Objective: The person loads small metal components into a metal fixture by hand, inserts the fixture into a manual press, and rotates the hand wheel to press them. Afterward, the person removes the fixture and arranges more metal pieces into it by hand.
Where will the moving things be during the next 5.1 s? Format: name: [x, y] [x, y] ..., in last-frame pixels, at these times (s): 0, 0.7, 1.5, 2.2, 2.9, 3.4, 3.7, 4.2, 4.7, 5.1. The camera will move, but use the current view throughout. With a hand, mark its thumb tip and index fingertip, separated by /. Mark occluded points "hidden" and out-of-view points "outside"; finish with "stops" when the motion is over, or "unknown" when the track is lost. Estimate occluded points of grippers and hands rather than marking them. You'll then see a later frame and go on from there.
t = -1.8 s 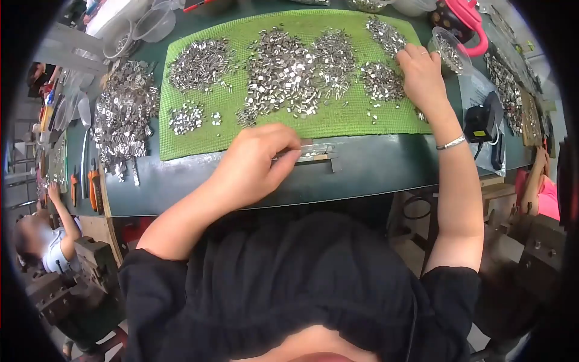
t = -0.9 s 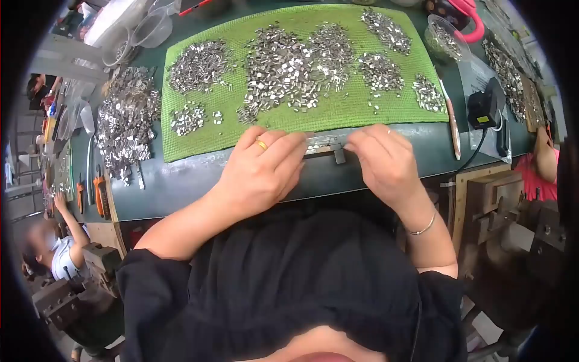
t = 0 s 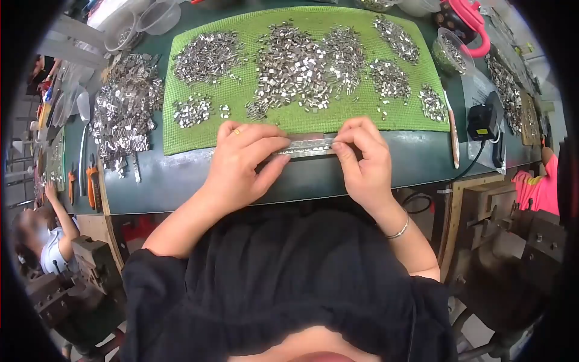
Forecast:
long metal fixture: [306, 148] [285, 152] stops
left hand: [279, 156]/[282, 144] [257, 122]/[265, 114] [257, 122]/[260, 118] [269, 154]/[271, 147] [268, 166]/[276, 154] [247, 118]/[245, 114] [254, 117]/[253, 115] [248, 137]/[251, 130] [246, 131]/[249, 122] [274, 149]/[274, 142]
right hand: [332, 142]/[337, 141] [308, 142]/[310, 136] [311, 133]/[311, 131] [314, 151]/[315, 148] [280, 121]/[278, 122] [286, 123]/[290, 119] [289, 121]/[286, 121] [305, 135]/[309, 135] [309, 145]/[313, 144] [308, 164]/[307, 156]

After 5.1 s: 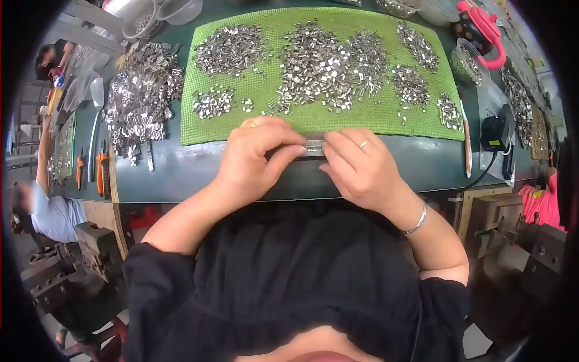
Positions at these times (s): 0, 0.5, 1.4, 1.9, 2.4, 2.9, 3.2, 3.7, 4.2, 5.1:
long metal fixture: [312, 149] [312, 149] [312, 149] [312, 149] [312, 149] [312, 149] [312, 149] [312, 149] [313, 148] [336, 150]
left hand: [298, 146]/[298, 139] [298, 150]/[300, 146] [258, 112]/[264, 106] [289, 141]/[292, 136] [307, 151]/[308, 146] [261, 125]/[268, 117] [270, 124]/[274, 117] [279, 128]/[276, 122] [301, 144]/[305, 139] [313, 156]/[319, 147]
right hand: [330, 164]/[329, 155] [318, 119]/[311, 114] [288, 107]/[287, 108] [311, 124]/[310, 123] [311, 125]/[317, 124] [305, 118]/[308, 124] [324, 132]/[331, 132] [327, 151]/[328, 151] [329, 171]/[324, 146] [343, 166]/[347, 137]

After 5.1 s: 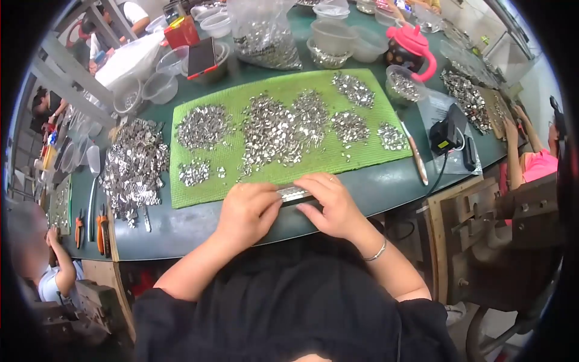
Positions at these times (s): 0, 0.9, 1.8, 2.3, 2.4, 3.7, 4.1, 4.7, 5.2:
long metal fixture: [291, 195] [286, 195] [478, 220] [479, 211] [479, 210] [483, 214] stops
left hand: [275, 203]/[278, 194] [254, 212]/[241, 200] [470, 222]/[476, 183] [469, 250]/[476, 195] [468, 248]/[477, 194] [469, 227]/[484, 207] [472, 230]/[483, 186] stops
right hand: [300, 206]/[297, 183] [326, 209]/[319, 182] [465, 251]/[479, 246] unknown

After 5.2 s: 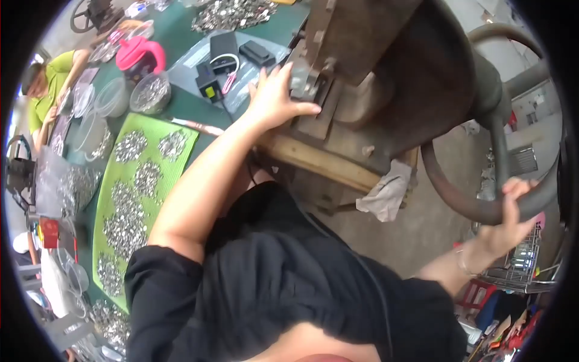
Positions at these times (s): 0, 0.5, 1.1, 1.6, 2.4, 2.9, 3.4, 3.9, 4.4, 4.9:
long metal fixture: [312, 84] [291, 86] [177, 271] [172, 241] [169, 257] [170, 258] [162, 246] [162, 251] [166, 251] [169, 272]
silver watch band strip: hidden hidden [168, 279] [163, 275] [156, 268] [141, 276] [128, 323] [124, 350] hidden hidden
left hand: [317, 114]/[287, 63] [282, 116]/[268, 107] [177, 296]/[155, 297] [163, 263]/[155, 259] [162, 287]/[150, 285] [140, 283]/[139, 288] [128, 342]/[130, 340] [122, 347]/[120, 352] [149, 299]/[134, 295] [168, 302]/[140, 296]
right hand: [512, 196]/[530, 175] [311, 160]/[306, 141] [180, 273]/[172, 268] [173, 245]/[146, 234] [173, 246]/[153, 237] [173, 249]/[153, 237] [172, 237]/[154, 229] [173, 241]/[156, 232] [172, 239]/[152, 232] [138, 277]/[130, 281]

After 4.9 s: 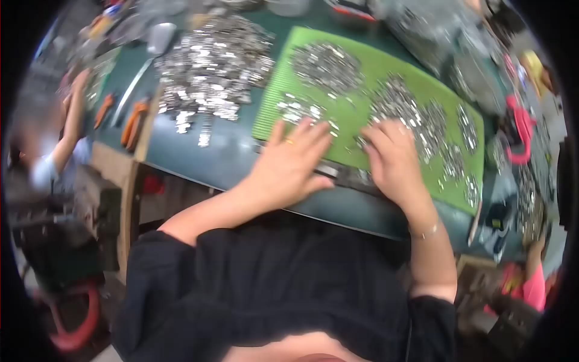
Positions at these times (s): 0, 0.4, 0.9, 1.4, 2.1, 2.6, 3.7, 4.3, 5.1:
left hand: [323, 183]/[328, 135] [328, 187]/[338, 154] [326, 124]/[330, 118] [326, 129]/[326, 125] [324, 130]/[326, 126] [335, 132]/[340, 126] [327, 121]/[334, 113] [330, 123]/[330, 118] [333, 123]/[332, 118]
right hand: [370, 147]/[366, 134] [349, 135]/[344, 127] [351, 129]/[347, 129] [348, 130]/[345, 128] [353, 126]/[352, 130] [394, 169]/[397, 169] [381, 171]/[381, 165] [347, 144]/[344, 145] [360, 126]/[356, 126]

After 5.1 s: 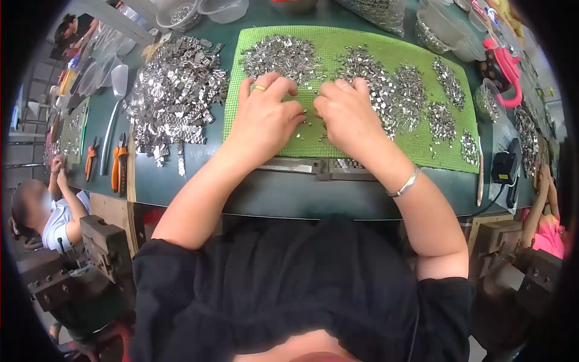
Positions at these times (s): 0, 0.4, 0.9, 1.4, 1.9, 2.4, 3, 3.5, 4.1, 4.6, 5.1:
long metal fixture: [346, 170] [346, 170] [346, 170] [346, 170] [346, 170] [346, 170] [346, 170] [353, 170] [363, 172] [364, 172] [369, 171]
left hand: [297, 118]/[295, 113] [312, 132]/[313, 125] [349, 176]/[356, 167] [284, 142]/[285, 134] [284, 140]/[283, 134] [300, 144]/[301, 139] [354, 180]/[368, 162] [297, 138]/[299, 132] [302, 141]/[306, 136] [293, 138]/[308, 137] [324, 147]/[329, 141]
right hand: [327, 112]/[323, 114] [335, 113]/[330, 110] [372, 169]/[374, 166] [347, 138]/[346, 135] [307, 110]/[311, 114] [347, 113]/[339, 107] [379, 171]/[379, 167] [379, 170]/[388, 161] [410, 171]/[419, 165] [410, 170]/[419, 164] [445, 159]/[446, 158]

